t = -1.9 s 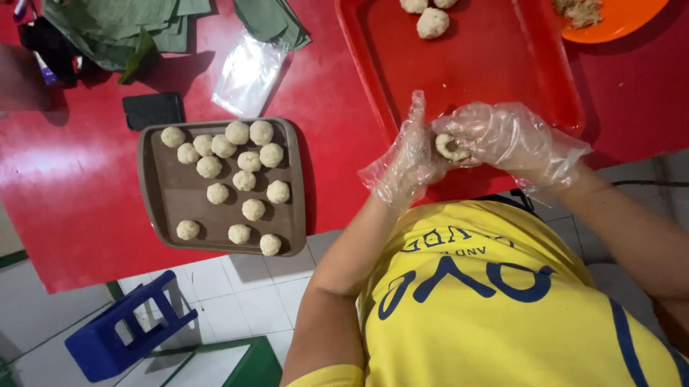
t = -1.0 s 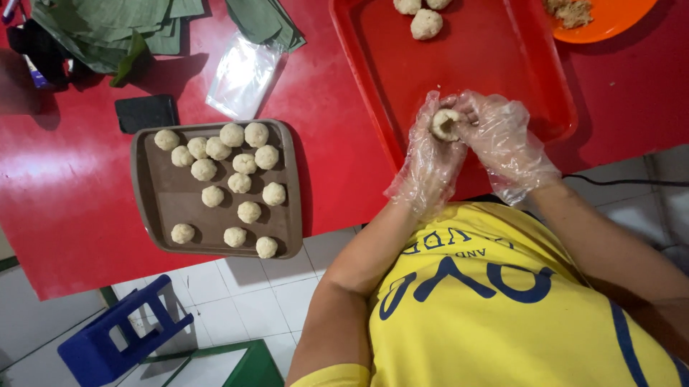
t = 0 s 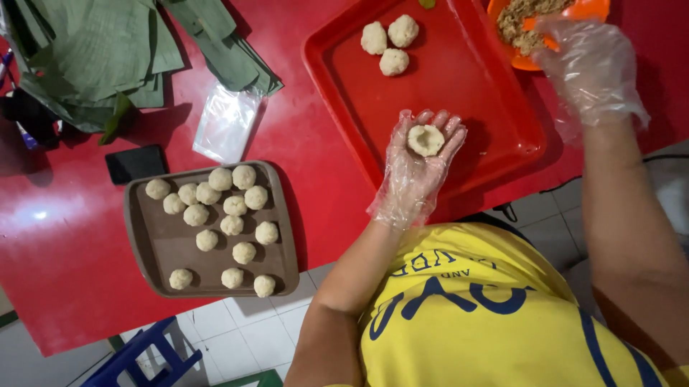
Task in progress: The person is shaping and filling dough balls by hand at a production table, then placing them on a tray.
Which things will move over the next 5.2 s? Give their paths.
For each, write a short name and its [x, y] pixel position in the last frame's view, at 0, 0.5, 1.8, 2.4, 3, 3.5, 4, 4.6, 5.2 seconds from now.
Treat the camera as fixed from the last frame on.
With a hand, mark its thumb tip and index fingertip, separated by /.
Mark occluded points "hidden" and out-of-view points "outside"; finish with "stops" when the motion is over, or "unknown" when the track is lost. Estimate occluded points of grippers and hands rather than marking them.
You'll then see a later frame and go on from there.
pinch of brown shredded filling: hidden hidden [447, 135] [433, 132] [422, 134] [419, 138] [422, 144] [425, 151] [436, 139]
left hand: [411, 117]/[424, 120] [408, 112]/[425, 115] [414, 110]/[416, 109] [416, 112]/[421, 117] [403, 109]/[424, 110] [401, 120]/[401, 116] [398, 119]/[425, 122] [409, 114]/[428, 114] [394, 126]/[426, 113]
right hand: [536, 51]/[540, 34] [525, 46]/[525, 34] [444, 138]/[433, 122] [431, 143]/[427, 117] [439, 145]/[436, 126] [434, 144]/[428, 123] [427, 151]/[424, 139] [425, 143]/[432, 126] [419, 159]/[432, 127]

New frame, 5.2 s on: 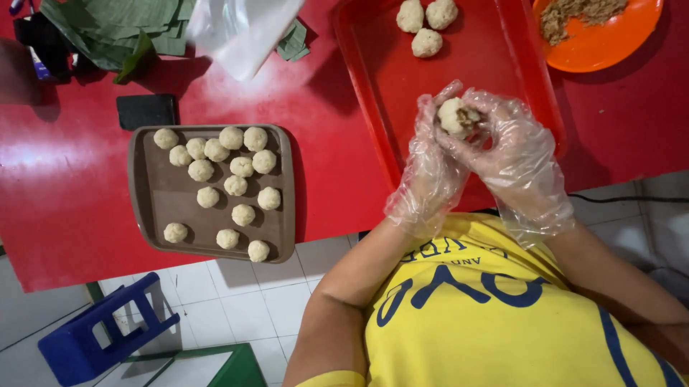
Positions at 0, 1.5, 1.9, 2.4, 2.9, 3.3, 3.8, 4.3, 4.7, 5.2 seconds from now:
pale dough ball: [458, 117] [455, 112] [453, 113] [452, 116] [450, 122] [453, 131] [441, 130] [441, 127] [440, 124] [443, 137]
pinch of brown shredded filling: [466, 116] [454, 109] [454, 110] [452, 115] hidden hidden hidden hidden hidden hidden
left hand: [425, 99]/[459, 91] [430, 89]/[457, 87] [429, 91]/[462, 89] [437, 96]/[465, 100] [438, 99]/[464, 111] [447, 110]/[472, 101] [427, 106]/[437, 131] [432, 102]/[457, 111] [443, 126]/[432, 95] [443, 108]/[447, 111]
right hand: [447, 133]/[467, 100] [458, 125]/[463, 103] [462, 128]/[471, 104] [456, 130]/[465, 105] [461, 119]/[461, 111] [452, 114]/[454, 102] [453, 118]/[451, 111] [445, 123]/[445, 112] [451, 140]/[450, 104] [450, 139]/[449, 125]

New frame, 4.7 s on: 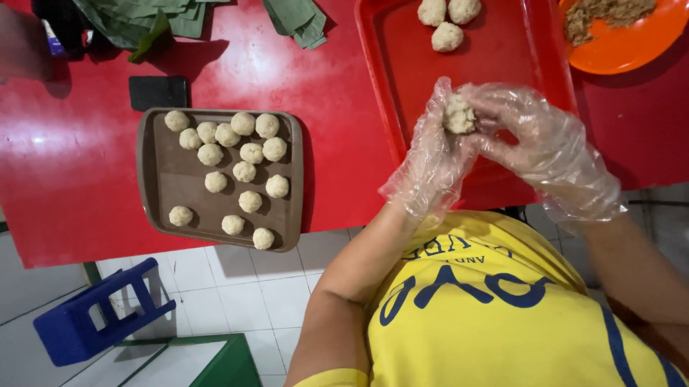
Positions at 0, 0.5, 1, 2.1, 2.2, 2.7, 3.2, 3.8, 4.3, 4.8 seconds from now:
pale dough ball: [459, 114] [460, 128] [461, 122] [468, 120] [470, 120] [465, 108] [456, 115] [451, 119] [455, 119] [453, 113]
left hand: [461, 117]/[451, 85] [461, 98]/[466, 103] [448, 87]/[471, 101] [460, 93]/[477, 104] [462, 92]/[479, 106] [450, 92]/[475, 95] [436, 89]/[460, 91] [435, 91]/[461, 104] [438, 90]/[484, 97] [427, 89]/[487, 95]
right hand: [468, 131]/[471, 93] [467, 130]/[467, 115] [477, 128]/[484, 116] [469, 122]/[476, 101] [475, 120]/[477, 107] [462, 121]/[468, 102] [468, 124]/[475, 106] [467, 128]/[463, 115] [461, 132]/[464, 116] [457, 132]/[465, 109]

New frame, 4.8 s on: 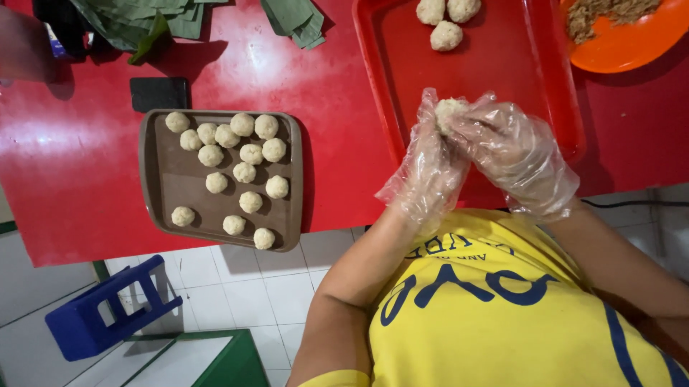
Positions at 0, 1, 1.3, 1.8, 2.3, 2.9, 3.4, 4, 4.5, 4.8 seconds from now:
left hand: [424, 92]/[486, 97] [436, 85]/[455, 102] [435, 78]/[465, 92] [430, 71]/[457, 88] [439, 72]/[462, 84] [430, 60]/[474, 76] [427, 82]/[469, 97] [421, 79]/[465, 92] [429, 66]/[456, 67] [432, 69]/[461, 53]
right hand: [455, 135]/[463, 112] [452, 136]/[451, 110] [459, 122]/[455, 109] [468, 114]/[455, 72] [467, 102]/[458, 84] [456, 97]/[448, 103] [457, 75]/[441, 85] [451, 103]/[451, 97] [461, 97]/[449, 118] [471, 100]/[458, 120]

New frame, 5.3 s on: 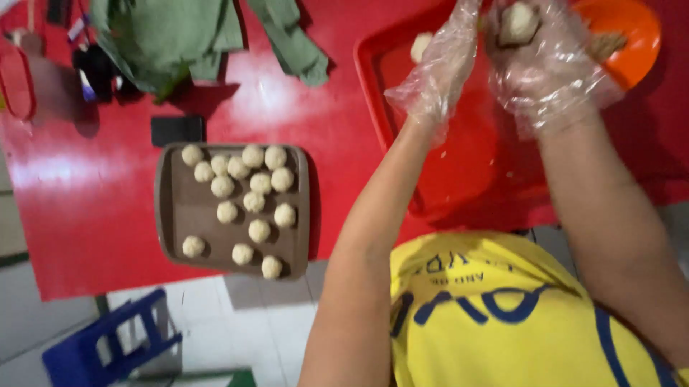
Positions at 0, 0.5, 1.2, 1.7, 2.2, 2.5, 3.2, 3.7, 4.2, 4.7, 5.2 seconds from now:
pale dough ball: [519, 23] [493, 72] [458, 140] [464, 139] [469, 139] [473, 138] [481, 155] [460, 169] [442, 180] [439, 180] [436, 180]
left hand: outside/[464, 24] [454, 77]/[472, 64] [418, 87]/[467, 65] [418, 99]/[433, 71] [425, 97]/[458, 74] [460, 120]/[466, 84] [470, 120]/[485, 100] [407, 141]/[443, 108] [396, 138]/[443, 123] [415, 135]/[448, 108] [408, 129]/[451, 116]
right hand: outside [503, 86]/[478, 85] [459, 128]/[456, 111] [453, 128]/[437, 120] [458, 134]/[443, 131] [467, 126]/[456, 112] [465, 161]/[457, 147] [438, 173]/[420, 162] [440, 199]/[437, 173] [447, 169]/[433, 164] [433, 187]/[419, 161]

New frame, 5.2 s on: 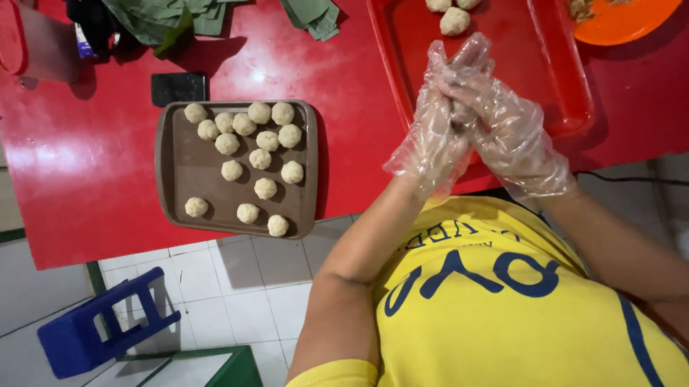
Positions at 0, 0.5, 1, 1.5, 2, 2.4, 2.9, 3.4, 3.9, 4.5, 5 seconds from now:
pale dough ball: [461, 111] [461, 91] [453, 87] [457, 83] [456, 87] [446, 85] [406, 109] [367, 131] [333, 151] hidden hidden
left hand: [432, 58]/[476, 46] [428, 51]/[464, 44] [428, 40]/[471, 31] [429, 38]/[478, 21] [434, 30]/[470, 12] [422, 42]/[455, 48] [432, 46]/[451, 49] [425, 68]/[433, 76] [313, 122]/[318, 135] [228, 183]/[217, 185] [198, 158]/[186, 161]
right hand: [459, 114]/[447, 85] [453, 81]/[443, 71] [460, 76]/[447, 56] [460, 74]/[456, 52] [491, 89]/[501, 81] [497, 79]/[491, 67] [455, 88]/[441, 67] [430, 64]/[414, 64] [395, 80]/[380, 75] [419, 80]/[409, 75] [454, 28]/[455, 4]

